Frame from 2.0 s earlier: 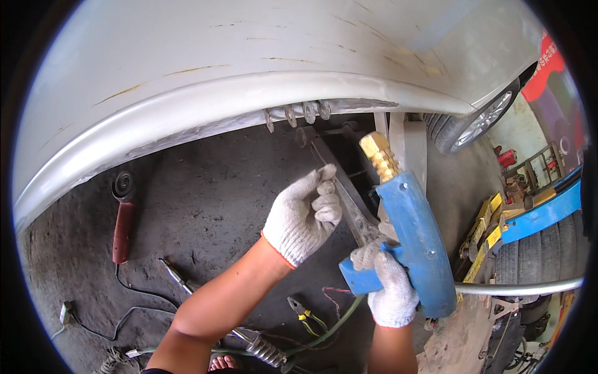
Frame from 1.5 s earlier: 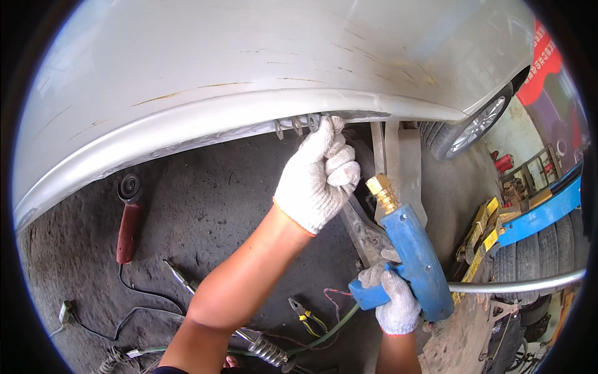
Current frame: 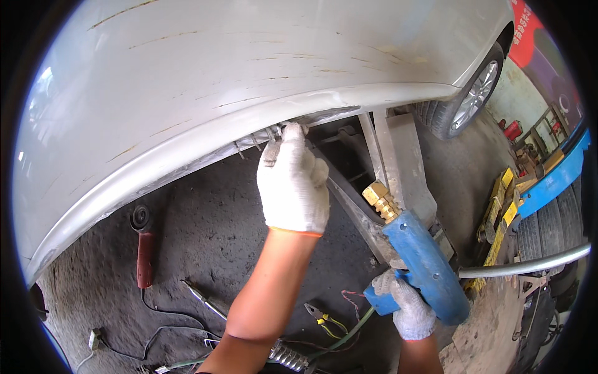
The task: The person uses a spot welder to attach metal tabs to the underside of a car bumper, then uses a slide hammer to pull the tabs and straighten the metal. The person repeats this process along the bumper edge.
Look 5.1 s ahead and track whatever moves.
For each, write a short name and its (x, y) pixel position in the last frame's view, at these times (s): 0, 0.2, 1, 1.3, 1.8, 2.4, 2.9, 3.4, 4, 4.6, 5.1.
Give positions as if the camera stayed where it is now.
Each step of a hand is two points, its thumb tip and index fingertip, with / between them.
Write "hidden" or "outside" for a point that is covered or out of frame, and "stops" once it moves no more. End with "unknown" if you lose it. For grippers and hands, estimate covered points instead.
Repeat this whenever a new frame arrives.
blue spot welder gun: (422, 260) (420, 262) (418, 264) (391, 273) (376, 287) (322, 288) (319, 284) (309, 295) (421, 274) (379, 204) (380, 204)
metal washer tab: (291, 128) (284, 129) (329, 201) hidden hidden hidden hidden (295, 309) stops
metal washer tab: hidden hidden hidden hidden (254, 290) hidden hidden hidden (272, 171) (283, 131) (285, 126)
left hand: (288, 127)/(302, 132) (278, 129)/(295, 131) (327, 209)/(326, 218) (269, 288)/(260, 282) (253, 271)/(271, 256) (279, 282)/(292, 252) (276, 276)/(283, 270) (277, 279)/(277, 266) (281, 172)/(286, 169) (286, 133)/(300, 133) (283, 132)/(300, 134)
right hand: (386, 283)/(390, 264) (386, 283)/(390, 264) (385, 288)/(388, 270) (362, 297)/(358, 292) (345, 306)/(349, 293) (302, 317)/(306, 305) (297, 313)/(301, 301) (291, 321)/(300, 287) (403, 306)/(394, 273) (345, 227)/(346, 215) (344, 229)/(346, 214)

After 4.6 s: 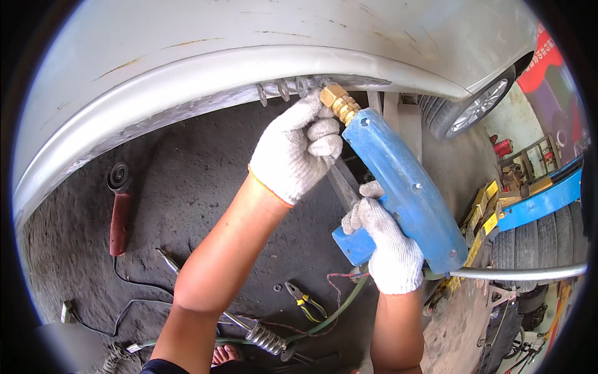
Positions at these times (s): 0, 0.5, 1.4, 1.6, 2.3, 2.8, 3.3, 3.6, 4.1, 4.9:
blue spot welder gun: (402, 185) (400, 185) (405, 246) (391, 262) (350, 272) (324, 282) (366, 269) (398, 239) (410, 186) (392, 189)
metal washer tab: hidden hidden hidden hidden hidden hidden (295, 219) (328, 145) (340, 83) (337, 82)
left hand: (311, 94)/(326, 97) (306, 92)/(324, 98) (277, 217)/(288, 218) (271, 245)/(277, 242) (261, 262)/(286, 250) (279, 274)/(297, 254) (285, 224)/(290, 216) (315, 153)/(329, 145) (324, 90)/(349, 89) (319, 90)/(348, 87)
right hand: (364, 205)/(363, 192) (359, 207)/(361, 191) (370, 262)/(371, 248) (356, 278)/(356, 274) (328, 293)/(327, 277) (323, 292)/(302, 288) (333, 300)/(332, 264) (370, 263)/(370, 246) (374, 199)/(373, 189) (355, 199)/(356, 185)

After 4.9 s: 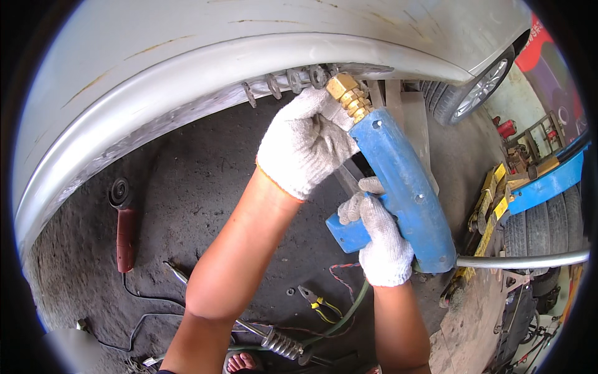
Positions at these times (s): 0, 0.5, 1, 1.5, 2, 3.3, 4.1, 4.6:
blue spot welder gun: (404, 185) (404, 185) (405, 188) (408, 183) (412, 180) (456, 242) (468, 253) (470, 255)
left hand: (315, 84)/(346, 78) (314, 85)/(339, 78) (317, 85)/(348, 77) (312, 88)/(346, 76) (314, 87)/(346, 80) (340, 88)/(353, 87) (325, 78)/(338, 77) (321, 78)/(337, 78)
right hand: (364, 199)/(364, 184) (367, 203)/(359, 185) (365, 208)/(360, 192) (372, 207)/(365, 190) (376, 203)/(371, 186) (445, 252)/(435, 248) (454, 268)/(448, 259) (456, 268)/(449, 261)

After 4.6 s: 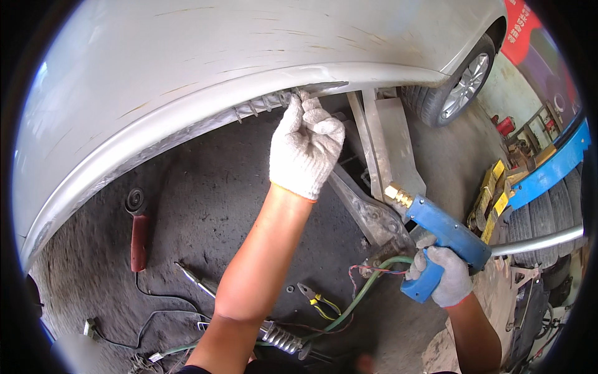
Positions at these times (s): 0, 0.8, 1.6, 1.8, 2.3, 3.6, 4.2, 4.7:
blue spot welder gun: (443, 234) (368, 174) (343, 247) (284, 246) (265, 215) stops
L-shaped metal rod: (203, 325) (203, 325) (203, 325) (203, 325) (203, 325) (177, 320) (183, 146) (190, 132)
left hand: (291, 97)/(300, 96) (264, 198)/(276, 201) (263, 242)/(272, 246) (255, 275)/(260, 279) (200, 340)/(204, 345) (174, 316)/(173, 310) (152, 181)/(158, 180) (144, 154)/(152, 162)
right hand: (434, 249)/(425, 244) (341, 194)/(340, 184) (324, 270)/(321, 274) (275, 270)/(274, 257) (314, 253)/(314, 243) (332, 353)/(330, 341) (314, 350)/(312, 339) (307, 352)/(306, 341)

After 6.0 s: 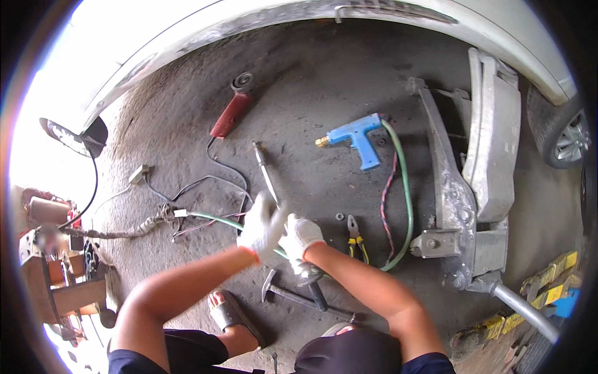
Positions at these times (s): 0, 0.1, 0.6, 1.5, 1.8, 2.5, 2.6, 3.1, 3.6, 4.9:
steel slide hammer: (278, 206) (283, 215) (311, 199) (388, 166) (385, 162) (392, 142) (396, 143) (384, 158) (377, 160) (373, 157)
left hand: (287, 202)/(278, 202) (281, 252)/(272, 252) (337, 312)/(332, 316) (378, 295)/(378, 287) (378, 293)/(378, 289) (379, 286)/(381, 282) (380, 286)/(381, 282) (374, 287)/(379, 280) (376, 284)/(373, 279) (361, 281)/(364, 272)
right hand: (282, 235)/(293, 223) (279, 225)/(290, 220) (307, 210)/(305, 235) (367, 178)/(370, 193) (365, 176)/(371, 190) (371, 167)/(381, 159) (376, 144)/(386, 144) (353, 247)/(365, 231) (357, 216)/(364, 214) (338, 248)/(352, 232)

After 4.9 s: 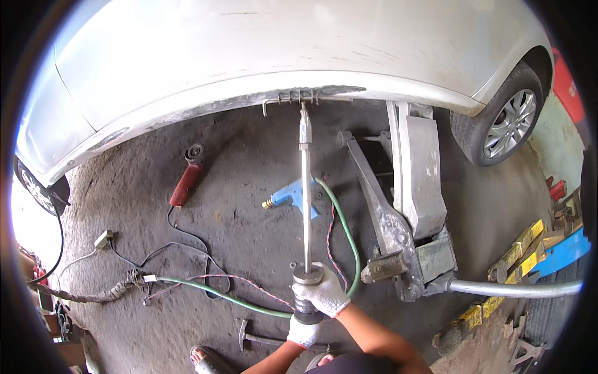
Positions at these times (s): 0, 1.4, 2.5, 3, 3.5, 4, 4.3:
steel slide hammer: (306, 210) (300, 215) (268, 251) (268, 248) (260, 250) (300, 221) (299, 216)
left hand: (324, 314)/(324, 306) (316, 327)/(314, 326) (289, 335)/(290, 337) (283, 337)/(281, 342) (277, 345)/(274, 352) (316, 334)/(312, 342) (316, 336)/(309, 342)
right hand: (294, 288)/(302, 273) (285, 291)/(294, 281) (320, 96)/(317, 100) (369, 152)/(368, 161) (283, 261)/(287, 253) (292, 244)/(291, 252) (288, 241)/(287, 250)

